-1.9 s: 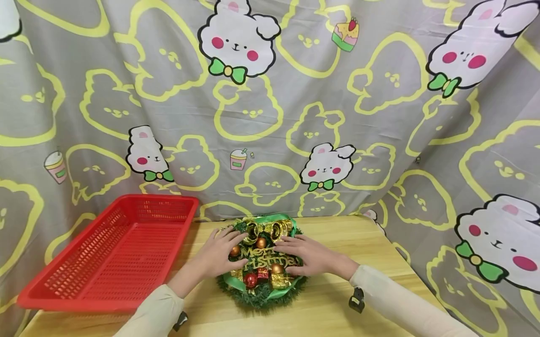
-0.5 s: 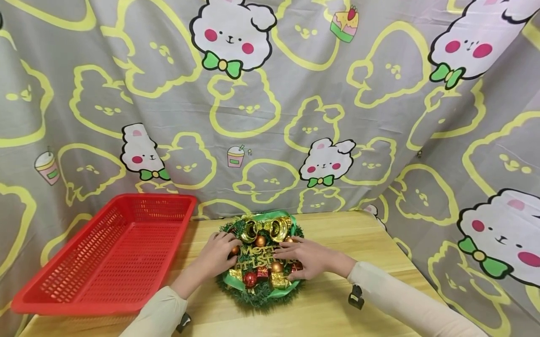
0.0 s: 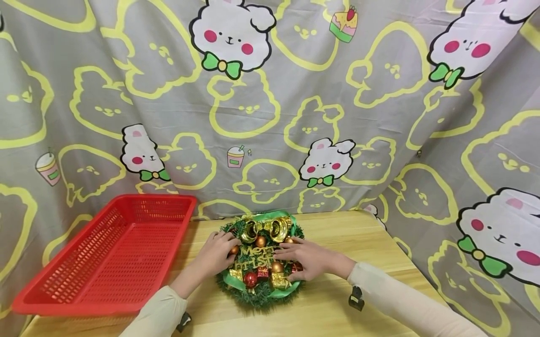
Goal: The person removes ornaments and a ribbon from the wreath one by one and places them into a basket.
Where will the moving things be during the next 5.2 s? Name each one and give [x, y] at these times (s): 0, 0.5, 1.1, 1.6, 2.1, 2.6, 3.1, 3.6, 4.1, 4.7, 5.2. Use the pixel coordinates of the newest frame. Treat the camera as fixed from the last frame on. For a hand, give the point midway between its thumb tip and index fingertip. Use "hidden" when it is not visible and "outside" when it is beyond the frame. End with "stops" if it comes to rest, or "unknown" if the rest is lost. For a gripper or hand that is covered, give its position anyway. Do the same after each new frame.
orange-gold ball ornament: [234, 250] [234, 247] [235, 246] [235, 240] [228, 227] [197, 200] [167, 194] [166, 211] [163, 220] [160, 227] [155, 234]
left hand: [237, 252] [238, 249] [239, 247] [240, 243] [233, 230] [201, 203] [172, 196] [170, 212] [168, 221] [164, 230] [160, 237]

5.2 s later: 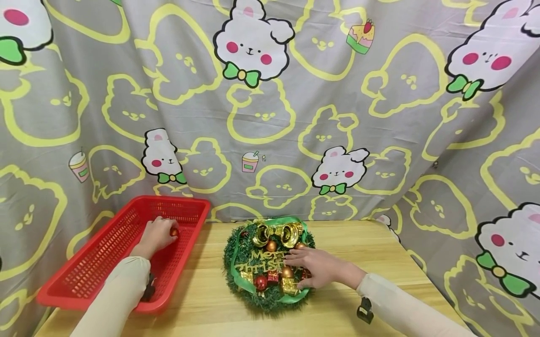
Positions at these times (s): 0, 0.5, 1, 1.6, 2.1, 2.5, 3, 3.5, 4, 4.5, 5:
left hand: [176, 237] [173, 240] [174, 238] [180, 226] [190, 211] [209, 198] [244, 210] [264, 239] [270, 269] [266, 282] [263, 287]

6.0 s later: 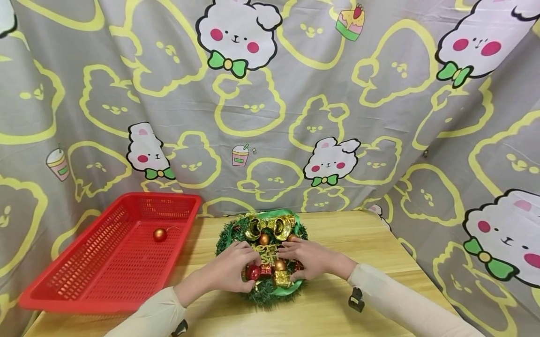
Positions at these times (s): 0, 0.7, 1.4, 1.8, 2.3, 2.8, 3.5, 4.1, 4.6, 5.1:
shiny red ball ornament: [253, 272] [255, 265] [249, 255] [242, 245] [228, 225] [199, 203] [166, 195] [152, 204] [147, 213] [143, 221]
left hand: [256, 277] [256, 269] [251, 258] [244, 248] [229, 229] [200, 204] [164, 197] [150, 206] [147, 215] [145, 224]

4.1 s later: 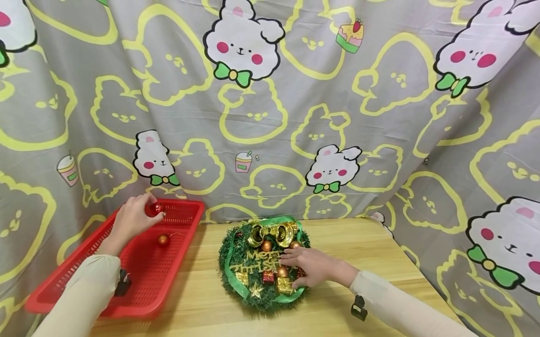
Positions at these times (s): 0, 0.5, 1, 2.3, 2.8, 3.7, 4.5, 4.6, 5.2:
shiny red ball ornament: [158, 209] [152, 217] [148, 225] [149, 236] [154, 235] stops
left hand: [155, 211] [152, 220] [149, 229] [145, 238] [147, 236] [158, 211] [230, 202] [239, 207] [278, 250]

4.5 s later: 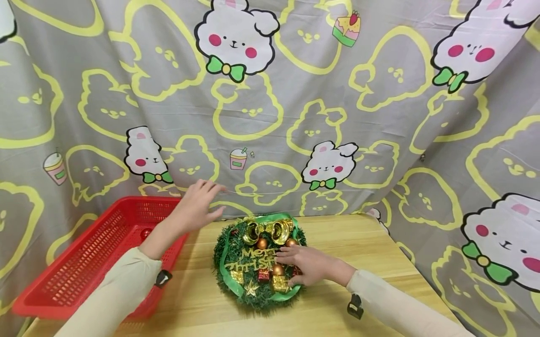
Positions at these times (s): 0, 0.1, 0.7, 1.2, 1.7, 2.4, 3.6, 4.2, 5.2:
orange-gold ball ornament: [278, 271] [278, 271] [278, 271] [278, 271] [278, 271] [277, 270] [275, 266] [268, 251] [227, 217]
left hand: [225, 200] [234, 205] [273, 248] [279, 268] [279, 273] [278, 275] [278, 268] [268, 254] [226, 221]

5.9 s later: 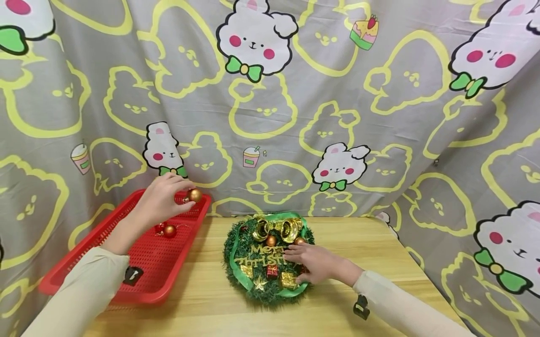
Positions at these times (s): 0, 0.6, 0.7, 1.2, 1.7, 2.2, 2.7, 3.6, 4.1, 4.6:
orange-gold ball ornament: [195, 195] [165, 190] [161, 191] [155, 202] [149, 217] [152, 223] [152, 227] hidden hidden hidden
left hand: [192, 196] [161, 193] [157, 194] [150, 206] [146, 220] [148, 225] [149, 227] [149, 227] [153, 226] [178, 205]

